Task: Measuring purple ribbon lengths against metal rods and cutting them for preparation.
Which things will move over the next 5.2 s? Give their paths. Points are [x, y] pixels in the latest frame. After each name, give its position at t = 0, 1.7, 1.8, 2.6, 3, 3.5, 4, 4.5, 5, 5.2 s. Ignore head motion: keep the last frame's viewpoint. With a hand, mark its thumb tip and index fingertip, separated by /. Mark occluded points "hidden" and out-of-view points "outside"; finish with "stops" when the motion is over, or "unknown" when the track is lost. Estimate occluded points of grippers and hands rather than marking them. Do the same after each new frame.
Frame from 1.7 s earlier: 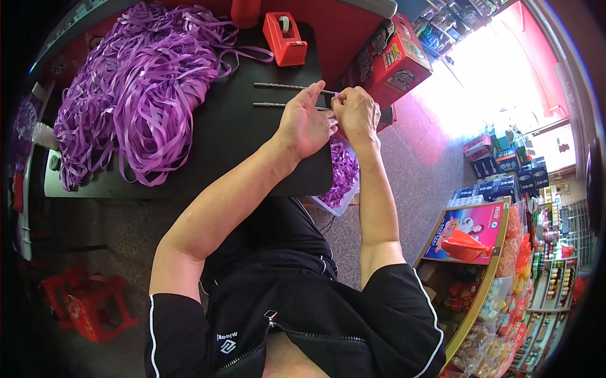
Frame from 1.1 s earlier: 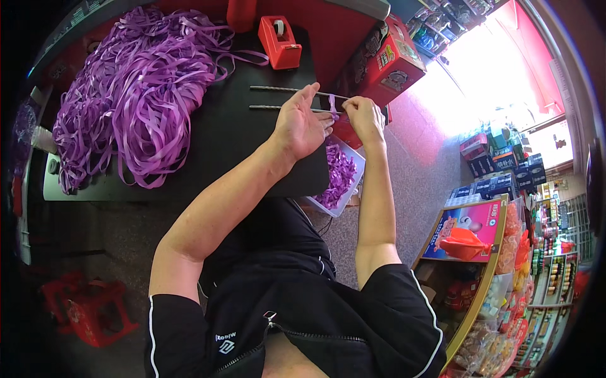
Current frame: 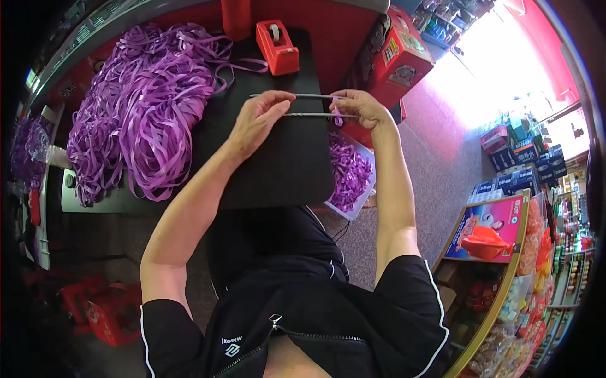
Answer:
long purple ribbon loop: hidden [188, 102] [174, 98] [153, 106] [227, 155] [220, 209] [233, 184] [398, 187] [393, 169] [377, 162]
left hand: [287, 103]/[297, 100] [242, 261]/[226, 241] [243, 260]/[227, 240] [249, 261]/[244, 243] [227, 247]/[232, 234] [170, 129]/[156, 128] [124, 66]/[131, 69] [223, 82]/[213, 63] [372, 160]/[376, 157] [376, 154]/[377, 152]
right hand: [336, 100]/[332, 96] [209, 92]/[203, 87] [192, 93]/[187, 88] [179, 95]/[169, 89] [328, 188]/[307, 186] [292, 244]/[278, 242] [365, 238]/[353, 244] [424, 150]/[400, 156] [423, 168]/[408, 155] [379, 164]/[369, 159]

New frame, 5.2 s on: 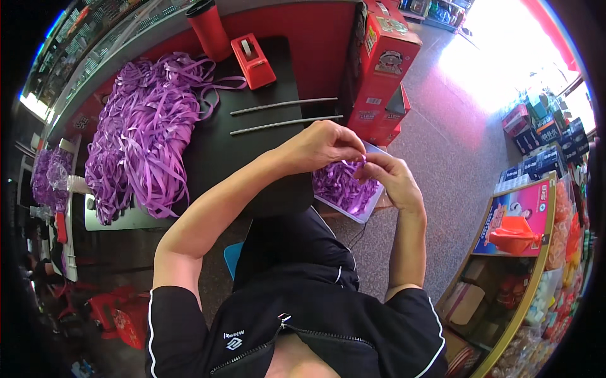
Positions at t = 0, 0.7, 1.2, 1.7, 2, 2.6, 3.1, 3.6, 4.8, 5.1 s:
long purple ribbon loop: [364, 163] [332, 112] [325, 108] [324, 112] [323, 112] [320, 127] [315, 136] [312, 136] [317, 136] [317, 135]
left hand: [358, 155]/[362, 152] [307, 88]/[308, 83] [321, 98]/[321, 94] [317, 100]/[316, 99] [315, 100]/[313, 98] stops
right hand: [367, 165]/[358, 160] [338, 106]/[346, 102] [332, 108]/[345, 109] [332, 109]/[331, 110] [317, 113]/[317, 108] [321, 158]/[323, 153] [316, 173]/[317, 171] [314, 169]/[316, 170] [323, 165]/[318, 163] [317, 170]/[315, 166]

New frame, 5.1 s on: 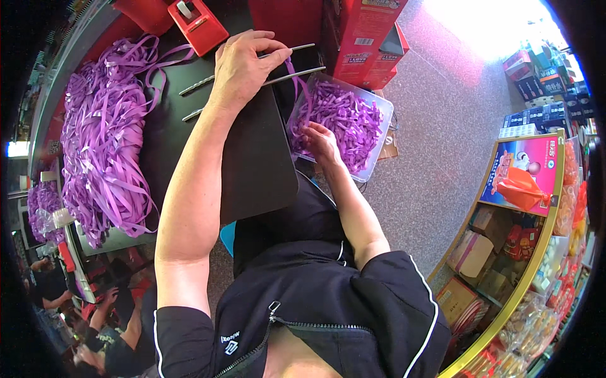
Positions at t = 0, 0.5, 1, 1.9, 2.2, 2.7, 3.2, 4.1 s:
long purple ribbon loop: [299, 88] [295, 91] [301, 103] [315, 137] [316, 144] [291, 3] [283, 21] [288, 38]
right hand: [305, 128]/[302, 124] [305, 130]/[308, 130] [313, 159]/[314, 154] [334, 227]/[335, 208] [335, 246]/[333, 245] unknown

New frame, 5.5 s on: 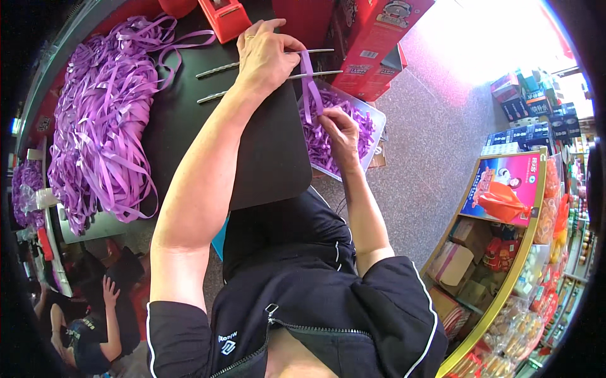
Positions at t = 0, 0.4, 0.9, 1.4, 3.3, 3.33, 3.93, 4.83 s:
long purple ribbon loop: [309, 85] [311, 98] [320, 99] [323, 92] [308, 67] [307, 66] [308, 66] [304, 85]
right hand: [320, 119]/[317, 115] [323, 146]/[325, 134] [348, 152]/[343, 144] [369, 118]/[362, 92] [336, 86]/[332, 76] [332, 78]/[329, 68] [308, 75]/[306, 71] [311, 120]/[307, 116]

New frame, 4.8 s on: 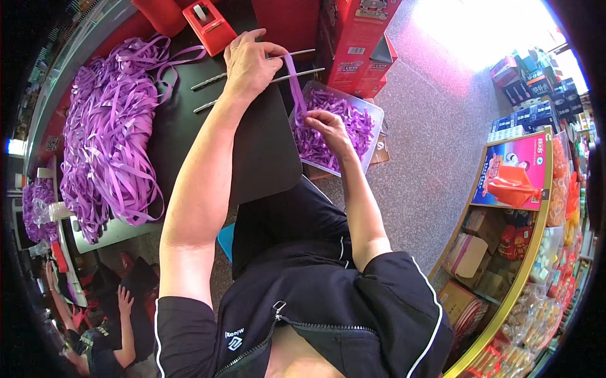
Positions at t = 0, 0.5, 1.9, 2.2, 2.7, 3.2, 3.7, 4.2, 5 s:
long purple ribbon loop: [295, 87] [297, 81] [292, 82] [291, 81] [289, 85] [289, 92] [293, 97] [291, 102] [296, 102]
right hand: [307, 120]/[304, 116] [312, 110]/[310, 107] [296, 104]/[300, 102] [298, 107]/[303, 107] [293, 119]/[295, 113] [297, 137]/[300, 131] [299, 148]/[301, 141] [299, 154]/[299, 147] [310, 155]/[310, 151]

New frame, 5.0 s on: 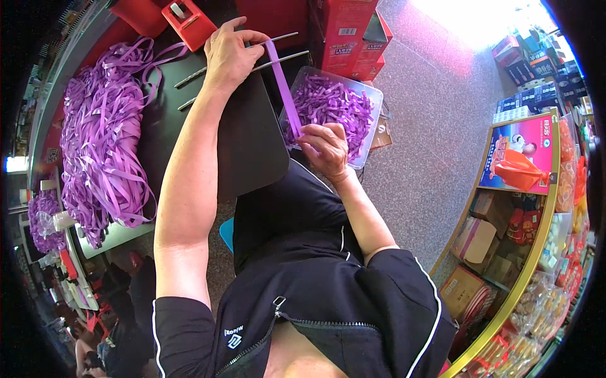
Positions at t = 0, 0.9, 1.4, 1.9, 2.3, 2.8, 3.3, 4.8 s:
long purple ribbon loop: [284, 89] [281, 82] [276, 62] [278, 64] [275, 75] [278, 59] [279, 66] [290, 88]
right hand: [303, 143]/[302, 139] [303, 123]/[301, 116] [277, 51]/[275, 43] [288, 84]/[290, 78] [279, 112]/[283, 105] [292, 76]/[292, 78] [286, 91]/[287, 90] [312, 145]/[312, 140]

